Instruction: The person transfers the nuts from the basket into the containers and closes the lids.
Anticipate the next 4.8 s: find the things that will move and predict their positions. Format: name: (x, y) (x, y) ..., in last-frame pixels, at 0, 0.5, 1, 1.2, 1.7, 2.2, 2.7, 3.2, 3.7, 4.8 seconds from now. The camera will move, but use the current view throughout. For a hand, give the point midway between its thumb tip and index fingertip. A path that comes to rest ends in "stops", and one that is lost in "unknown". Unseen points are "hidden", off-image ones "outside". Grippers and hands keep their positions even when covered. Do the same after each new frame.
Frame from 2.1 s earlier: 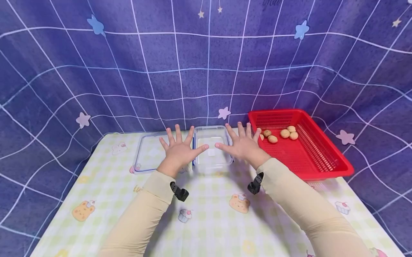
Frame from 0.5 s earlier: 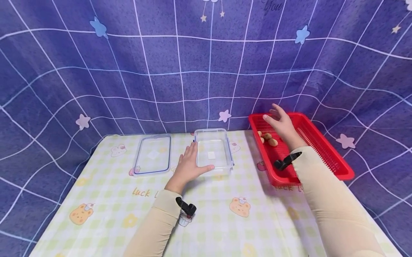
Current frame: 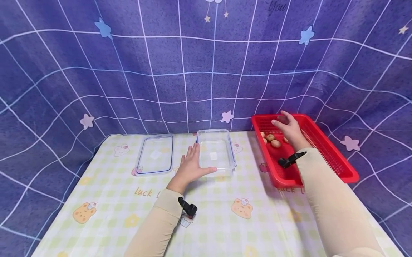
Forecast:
tan round nut: (270, 137) (270, 137) (270, 137) (270, 137) (269, 138) (270, 137) (271, 135) (269, 131) (269, 125) (257, 117)
right hand: (273, 116) (271, 120) (268, 126) (268, 129) (264, 134) (265, 136) (265, 137) (263, 132) (263, 125) (252, 117)

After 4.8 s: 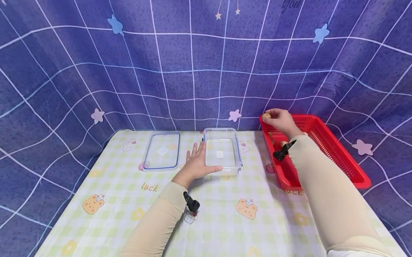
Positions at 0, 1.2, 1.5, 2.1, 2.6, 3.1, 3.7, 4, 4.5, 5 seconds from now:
tan round nut: (266, 117) (237, 120) (231, 123) (221, 128) (217, 131) (215, 133) (213, 133) (213, 133) (212, 134) hidden
right hand: (260, 117) (231, 120) (225, 122) (215, 128) (211, 131) (209, 133) stops

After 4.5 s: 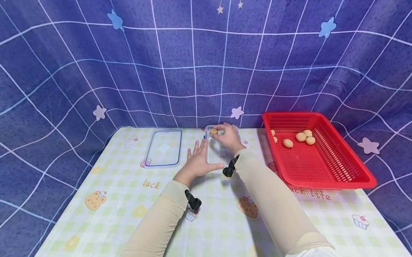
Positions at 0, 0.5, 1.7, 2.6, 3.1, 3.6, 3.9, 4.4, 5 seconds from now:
tan round nut: (214, 131) hidden (228, 140) stops
right hand: (208, 131) (208, 131) (246, 107) (273, 112) (273, 120) (269, 128) (268, 131) (267, 133) (268, 134)

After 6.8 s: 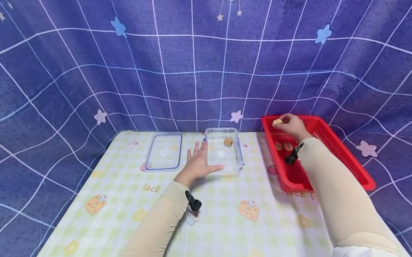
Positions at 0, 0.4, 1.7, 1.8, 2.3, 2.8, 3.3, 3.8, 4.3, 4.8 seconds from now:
pale tan nut: (277, 123) (269, 115) (240, 121) (238, 122) (233, 126) (231, 129) (225, 145) stops
right hand: (272, 123) (264, 116) (235, 122) (234, 123) (229, 127) (227, 130) (229, 125) (236, 114) (258, 108) (268, 115)

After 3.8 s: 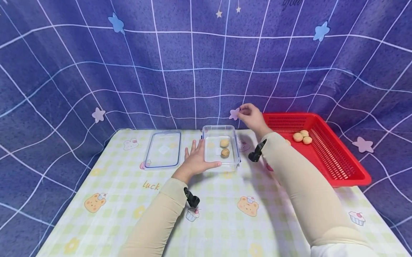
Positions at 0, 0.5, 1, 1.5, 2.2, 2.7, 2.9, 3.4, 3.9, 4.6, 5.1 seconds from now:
pale tan nut: (277, 143) (277, 143) (277, 143) (277, 143) (277, 143) (277, 143) (277, 144) (276, 141) (276, 135) (274, 125) (267, 120)
right hand: (235, 112) (256, 105) (267, 112) (272, 124) (272, 137) (271, 143) (271, 144) (272, 144) (272, 136) (269, 126) (261, 120)

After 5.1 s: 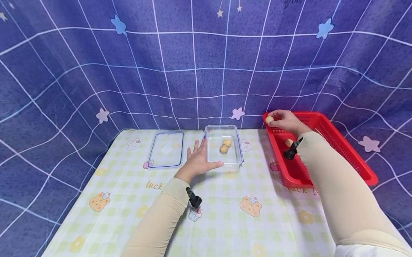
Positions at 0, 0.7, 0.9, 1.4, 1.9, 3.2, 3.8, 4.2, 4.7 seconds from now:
pale tan nut: (270, 120) (255, 118) (252, 118) (243, 119) (237, 121) (225, 137) stops
right hand: (264, 120) (250, 118) (246, 118) (237, 120) (232, 123) (229, 124) (245, 113) (262, 110) (280, 116)

